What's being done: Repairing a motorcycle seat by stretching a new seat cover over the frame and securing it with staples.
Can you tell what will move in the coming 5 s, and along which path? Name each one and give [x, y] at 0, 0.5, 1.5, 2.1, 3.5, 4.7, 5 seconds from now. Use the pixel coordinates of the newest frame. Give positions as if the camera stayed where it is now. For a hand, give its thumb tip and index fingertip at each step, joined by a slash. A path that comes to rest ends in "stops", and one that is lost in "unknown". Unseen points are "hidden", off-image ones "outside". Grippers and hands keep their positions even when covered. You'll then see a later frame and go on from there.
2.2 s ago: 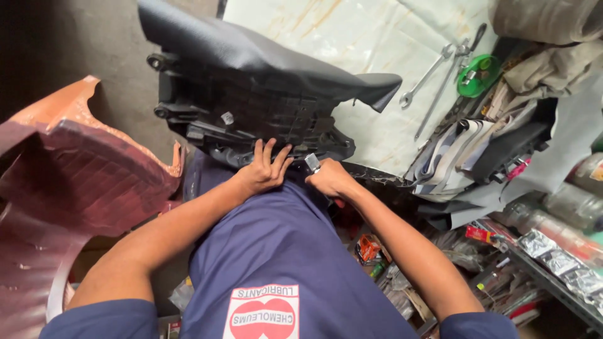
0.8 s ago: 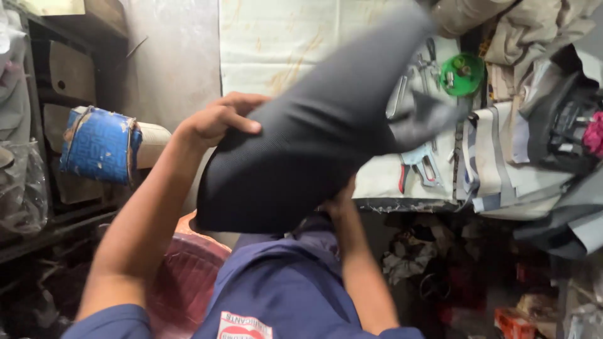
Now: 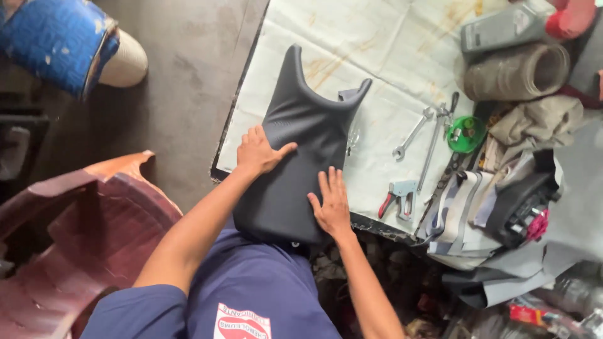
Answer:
black motorcycle seat with cover: [300, 158] [294, 161] [289, 162] [306, 134] [304, 161] [316, 150] [314, 148]
left hand: [297, 151]/[258, 122] [293, 129]/[264, 143] [288, 129]/[262, 140] [333, 126]/[304, 104] [342, 154]/[341, 127] [349, 144]/[349, 120] [342, 148]/[349, 123]
right hand: [311, 193]/[329, 170] [294, 175]/[298, 134] [286, 122]/[304, 88] [342, 126]/[371, 116] [342, 157]/[374, 129] [347, 149]/[364, 125] [353, 138]/[365, 125]

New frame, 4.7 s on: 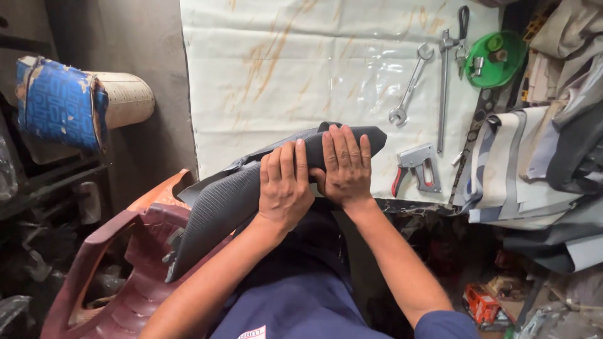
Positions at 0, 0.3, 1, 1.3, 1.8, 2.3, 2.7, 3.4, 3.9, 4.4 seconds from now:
black motorcycle seat with cover: [269, 184] [265, 182] [266, 196] [277, 184] [284, 182] [277, 187] [272, 188] [260, 197] [236, 183] [246, 176]
left hand: [307, 164]/[296, 139] [301, 170]/[300, 141] [309, 173]/[304, 156] [316, 157]/[304, 147] [325, 145]/[309, 132] [325, 167]/[305, 157] [313, 215]/[302, 160] [298, 190]/[295, 150] [291, 221]/[300, 211] [293, 224]/[299, 214]
right hand: [312, 167]/[328, 132] [313, 154]/[327, 131] [314, 137]/[324, 149] [324, 129]/[329, 135] [293, 186]/[314, 150] [302, 161]/[316, 140] [304, 157]/[310, 146] [302, 163]/[314, 171] [308, 204]/[308, 200] [315, 217]/[310, 213]

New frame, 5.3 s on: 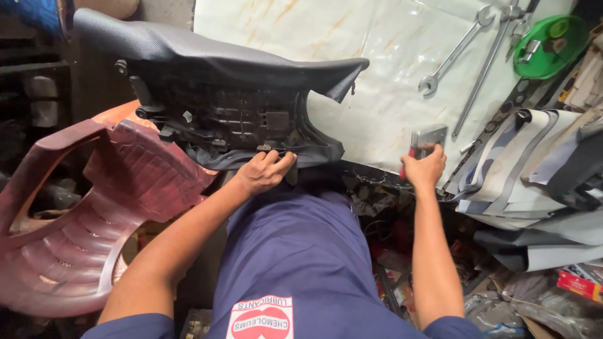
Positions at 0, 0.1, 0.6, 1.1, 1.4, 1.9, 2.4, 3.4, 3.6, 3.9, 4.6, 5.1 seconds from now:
black motorcycle seat with cover: [226, 99] [224, 98] [231, 99] [224, 101] [224, 100] [213, 92] [258, 79] [326, 127] [338, 123] [340, 115] [342, 101] [340, 101]
metal staple gun with red handle: [426, 149] [412, 148] [321, 156] [320, 162] [320, 162] [432, 129] [448, 130] stops
left hand: [283, 167]/[292, 154] [285, 165]/[292, 152] [287, 167]/[291, 157] [285, 168]/[289, 162] [283, 170]/[286, 167] [270, 148]/[284, 139] [106, 4]/outside [285, 91]/[262, 33] [289, 91]/[265, 40] [283, 100]/[261, 36] [287, 58]/[238, 25] [279, 56]/[235, 46]
right hand: [404, 157]/[438, 147] [405, 167]/[420, 146] [332, 171]/[330, 168] [321, 177]/[333, 170] [318, 174]/[328, 168] [404, 151]/[429, 140] [366, 130]/[343, 113] [236, 165]/[263, 138] [258, 134]/[287, 108] [273, 124]/[294, 94] [285, 98]/[298, 67] [288, 67]/[305, 46]

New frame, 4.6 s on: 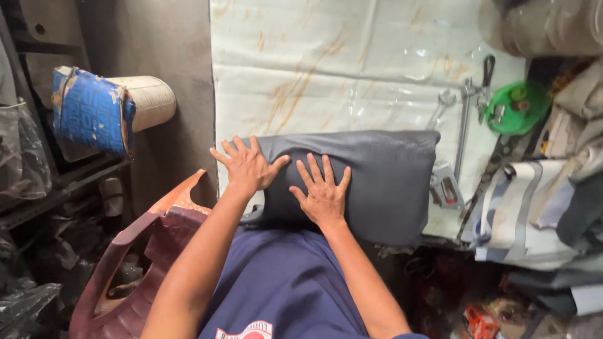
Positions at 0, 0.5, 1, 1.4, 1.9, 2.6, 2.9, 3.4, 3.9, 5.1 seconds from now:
black motorcycle seat with cover: [339, 184] [338, 182] [337, 191] [334, 223] [305, 282] [289, 284] [293, 272] [297, 255] [295, 258] [278, 258]
left hand: [288, 158]/[248, 136] [283, 154]/[249, 149] [285, 165]/[256, 156] [285, 196]/[256, 183] [273, 264]/[246, 243] [273, 300]/[263, 283] [282, 305]/[279, 292] [287, 309]/[286, 294] [288, 310]/[287, 295] [288, 287]/[287, 271]
right hand: [291, 188]/[299, 161] [290, 165]/[303, 144] [299, 166]/[324, 147] [302, 198]/[336, 183] [291, 262]/[326, 266] [278, 305]/[307, 307] [282, 306]/[310, 311] [299, 295]/[309, 282] [297, 279]/[299, 273] [288, 235]/[293, 231]

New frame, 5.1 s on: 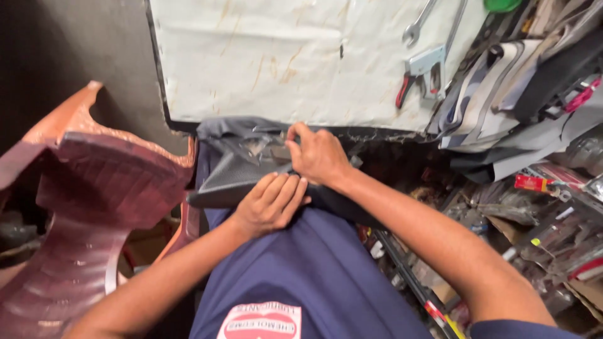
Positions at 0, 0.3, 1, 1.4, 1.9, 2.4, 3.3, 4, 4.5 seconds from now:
black motorcycle seat with cover: [283, 169] [284, 165] [316, 169] [335, 153] [338, 153] [335, 152] [325, 169] [272, 83] [280, 83]
metal staple gun with red handle: [422, 77] [422, 77] [422, 77] [422, 77] [422, 77] [422, 77] [422, 77] [422, 77] [434, 67]
left hand: [307, 197]/[303, 179] [308, 191]/[297, 177] [322, 153]/[307, 146] [331, 121]/[309, 123] [323, 126]/[305, 118] [330, 157]/[331, 108] [298, 164]/[296, 145] [243, 148]/[245, 143] [240, 150]/[247, 144]
right hand: [287, 142]/[291, 137] [288, 148]/[290, 141] [354, 111]/[357, 101] [293, 166]/[314, 144] [341, 117]/[344, 123] [340, 105]/[340, 120] [313, 152]/[325, 145] [325, 115]/[330, 113] [404, 81]/[440, 70]

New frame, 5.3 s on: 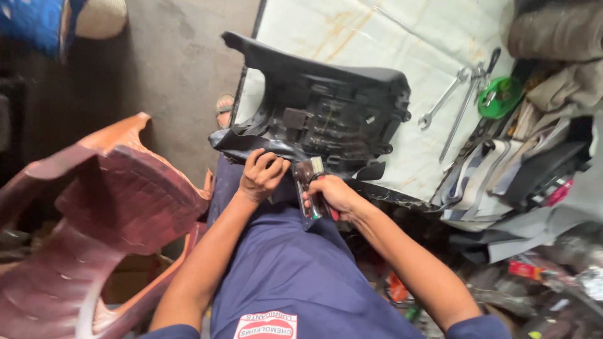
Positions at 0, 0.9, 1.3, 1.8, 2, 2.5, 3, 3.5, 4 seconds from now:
black motorcycle seat with cover: [320, 113] [318, 114] [320, 112] [316, 105] [316, 108] [326, 109] [355, 124] [380, 63] [363, 63]
metal staple gun with red handle: [312, 188] [312, 191] [313, 183] [305, 178] [310, 178] [384, 228] [396, 197] [407, 170] [407, 170]
left hand: [283, 167]/[287, 160] [282, 168]/[291, 157] [283, 157]/[292, 148] [279, 153]/[284, 139] [279, 156]/[284, 142] [285, 155]/[289, 154] [308, 137]/[294, 127] [340, 91]/[324, 37] [323, 80]/[300, 39]
right hand: [309, 192]/[306, 193] [302, 190]/[299, 192] [306, 185]/[301, 192] [291, 165]/[287, 170] [293, 163]/[293, 171] [382, 223]/[376, 227] [397, 167]/[452, 164] [310, 119]/[327, 91] [347, 55]/[363, 24]

